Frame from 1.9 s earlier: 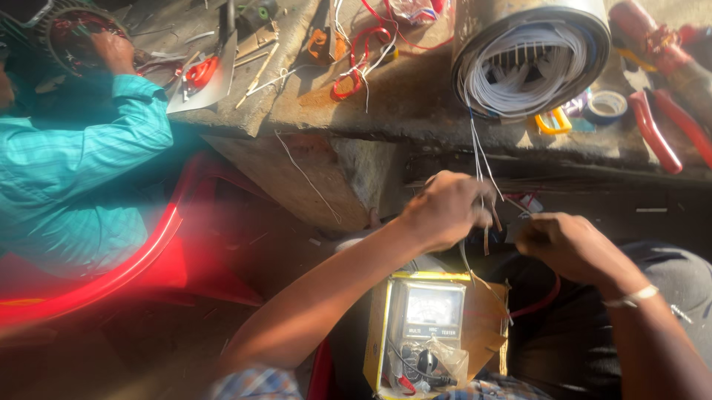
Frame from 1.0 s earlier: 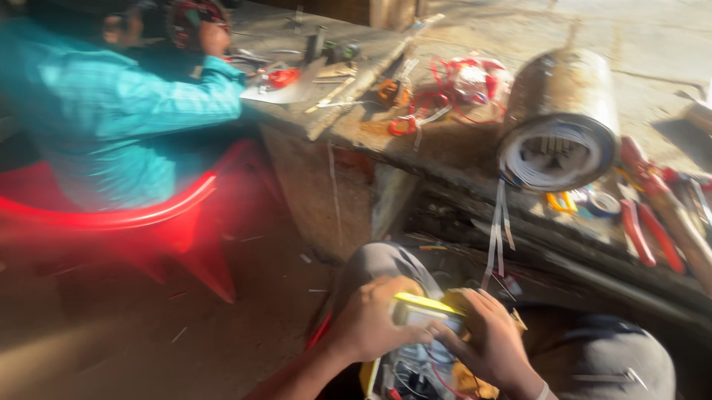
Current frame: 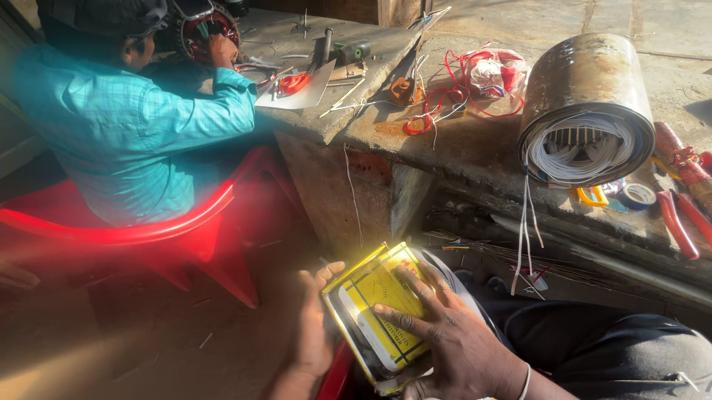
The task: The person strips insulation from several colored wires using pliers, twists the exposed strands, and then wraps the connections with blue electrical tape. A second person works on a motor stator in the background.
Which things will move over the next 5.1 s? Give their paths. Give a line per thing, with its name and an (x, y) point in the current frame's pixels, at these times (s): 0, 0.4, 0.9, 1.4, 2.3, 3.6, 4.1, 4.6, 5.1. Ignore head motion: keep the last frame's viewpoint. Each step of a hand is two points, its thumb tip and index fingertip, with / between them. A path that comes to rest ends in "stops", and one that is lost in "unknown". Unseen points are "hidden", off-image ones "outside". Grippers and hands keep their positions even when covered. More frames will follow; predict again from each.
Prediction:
yellow cardboard box with multimeter: (380, 317) (359, 233) (361, 89) stops
short cable with colored wires: hidden hidden hidden (448, 250) (448, 138) (474, 187) (472, 193) (479, 192) (478, 199)
white stator lead wires: (526, 226) (526, 226) (526, 226) (526, 226) (519, 210) (522, 207) (524, 208) (531, 179) (532, 181)
left hand: (308, 278)/(343, 270) (320, 223)/(318, 212) (364, 98)/(344, 101) (434, 258)/(434, 248) (460, 145)/(456, 139) (492, 190)/(493, 192) (486, 196)/(486, 195) (491, 194)/(492, 191) (496, 200)/(497, 199)
right hand: (395, 394)/(374, 306) (494, 318)/(487, 273) (478, 350)/(472, 326) (522, 333)/(508, 324) (501, 280)/(497, 277) (504, 202)/(497, 197) (496, 201)/(490, 204) (505, 211)/(500, 189) (509, 218)/(508, 199)

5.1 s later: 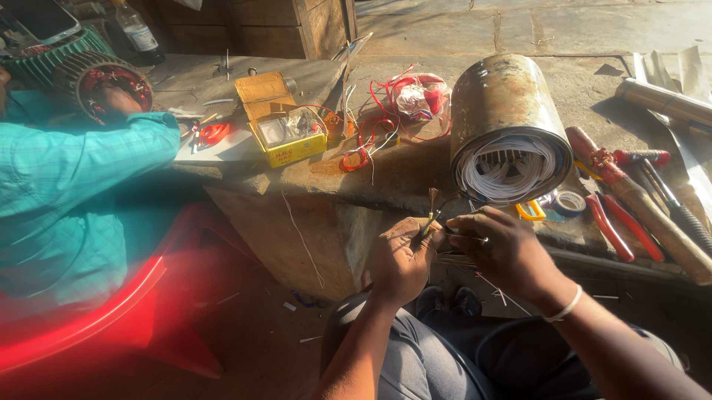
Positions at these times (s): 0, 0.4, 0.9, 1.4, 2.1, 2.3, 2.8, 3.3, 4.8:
short cable with colored wires: (425, 230) (431, 240) (424, 231) (424, 232) (432, 241) (433, 243) (437, 250) (435, 241) (431, 264)
white stator lead wires: (472, 208) (470, 208) (474, 212) (475, 214) (472, 208) (472, 212) (472, 212) (472, 216) (475, 245)
left hand: (442, 230)/(443, 229) (445, 241)/(444, 237) (439, 237)/(442, 233) (436, 237)/(438, 239) (440, 240)/(441, 238) (440, 238)/(442, 236) (438, 246)/(438, 239) (440, 242)/(439, 236) (445, 278)/(440, 276)
right hand: (458, 244)/(454, 225) (456, 231)/(449, 240) (456, 247)/(450, 228) (453, 246)/(451, 235) (453, 248)/(446, 237) (452, 250)/(448, 245) (455, 232)/(447, 238) (449, 252)/(442, 251) (584, 249)/(610, 204)

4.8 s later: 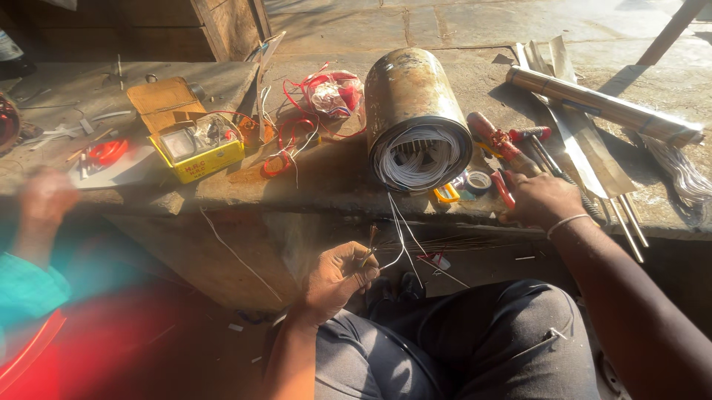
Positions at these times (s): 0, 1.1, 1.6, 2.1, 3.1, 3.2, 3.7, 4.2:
red-handled pliers: (503, 186) (449, 325) (425, 330) (434, 324) (402, 318) (399, 315) (430, 311) (411, 308)
short cable with colored wires: (365, 259) (380, 271) (372, 278) (377, 279) (346, 266) (347, 266) (388, 301) (347, 268)
left hand: (379, 270)/(375, 269) (393, 284)/(385, 279) (390, 288)/(380, 284) (393, 285)/(381, 280) (359, 268)/(367, 276) (361, 268)/(368, 278) (379, 297)/(383, 280) (360, 268)/(368, 279)
right hand: (499, 221)/(513, 178) (470, 355)/(450, 343) (435, 365)/(424, 346) (441, 361)/(433, 326) (404, 349)/(398, 316) (399, 345)/(393, 311) (447, 341)/(447, 337) (414, 338)/(407, 298)

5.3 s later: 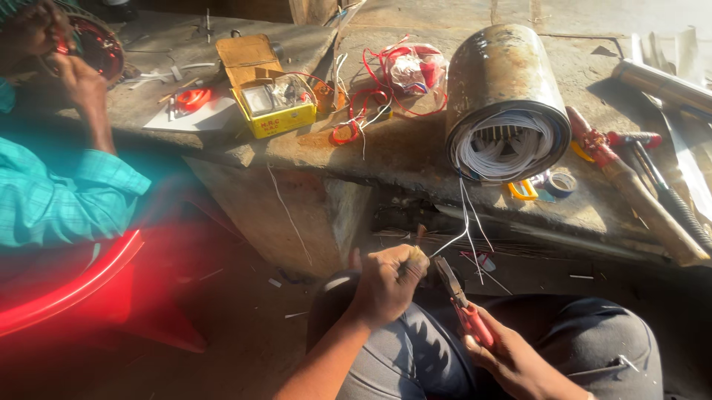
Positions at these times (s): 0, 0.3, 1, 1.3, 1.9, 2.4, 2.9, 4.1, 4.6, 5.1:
red-handled pliers: (465, 309) (443, 287) (468, 299) (468, 302) (469, 301) (469, 298) (472, 303) (465, 305) (471, 304) (471, 300)
short cable with colored wires: (412, 256) (395, 243) (418, 255) (418, 263) (430, 272) (418, 252) (441, 286) (436, 273) (417, 249) (426, 245)
left hand: (424, 261)/(422, 271) (411, 249)/(417, 260) (433, 267)/(435, 269) (431, 275)/(421, 271) (431, 274)/(425, 266) (438, 261)/(433, 263) (434, 274)/(440, 272) (436, 276)/(434, 265) (429, 268)/(422, 273) (437, 259)/(436, 264)
right hand: (462, 346)/(454, 308) (439, 319)/(437, 281) (467, 331)/(464, 293) (468, 333)/(466, 291) (463, 331)/(464, 289) (465, 328)/(462, 292) (469, 329)/(462, 298) (462, 335)/(456, 302) (466, 336)/(461, 295) (465, 329)/(459, 298)

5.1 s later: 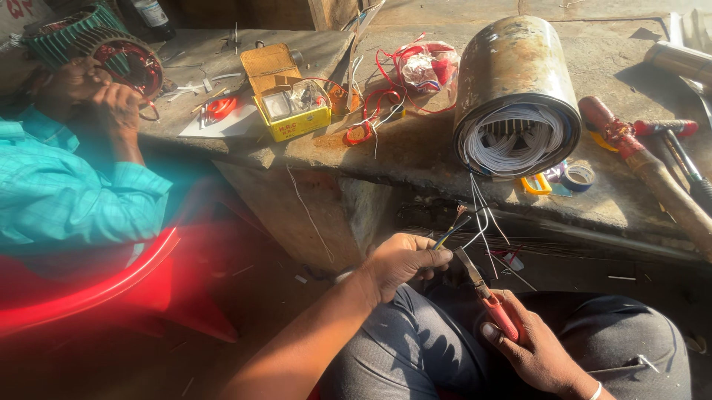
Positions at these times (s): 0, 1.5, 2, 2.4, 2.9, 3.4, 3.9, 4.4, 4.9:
red-handled pliers: (487, 297) (489, 301) (486, 301) (501, 302) (526, 319) (521, 327) (471, 290) (467, 280) (552, 325)
short cable with colored wires: (439, 241) (440, 254) (457, 276) (424, 247) (473, 284) (478, 296) (436, 247) (429, 232) (471, 283)
left hand: (450, 255)/(450, 260) (453, 265)/(444, 261) (448, 262)/(451, 251) (441, 251)/(439, 247) (465, 282)/(464, 273) (461, 289)/(469, 278) (448, 255)/(442, 270) (441, 243)/(439, 255) (469, 281)/(472, 275)
right hand: (480, 326)/(475, 295) (482, 332)/(475, 299) (480, 331)/(477, 302) (502, 336)/(496, 297) (536, 357)/(533, 331) (534, 355)/(536, 369) (459, 317)/(462, 283) (458, 304)/(463, 269) (585, 357)/(586, 375)

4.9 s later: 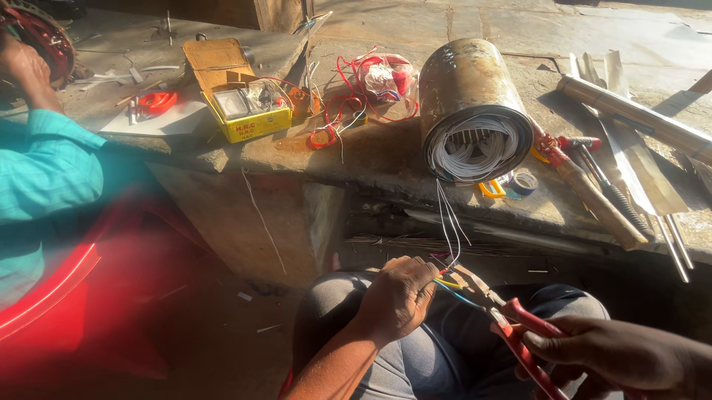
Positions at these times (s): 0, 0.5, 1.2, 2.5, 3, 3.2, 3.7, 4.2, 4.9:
red-handled pliers: (506, 317) (505, 306) (458, 313) (434, 289) (434, 288) (434, 290) (436, 295) (439, 297) (573, 211)
short cable with colored wires: (441, 283) (448, 294) (432, 267) (398, 248) (396, 243) (397, 244) (399, 245) (404, 251) (404, 251)
left hand: (439, 281)/(441, 276) (440, 287)/(442, 283) (433, 269)/(431, 269) (409, 257)/(408, 280) (405, 253)/(406, 277) (405, 255)/(408, 274) (408, 257)/(411, 273) (415, 262)/(414, 277) (411, 258)/(411, 259)
right hand: (537, 342)/(536, 359) (530, 317)/(530, 326) (460, 346)/(457, 304) (425, 310)/(431, 270) (427, 304)/(432, 266) (426, 308)/(430, 267) (431, 318)/(434, 279) (428, 319)/(433, 277) (568, 250)/(592, 210)

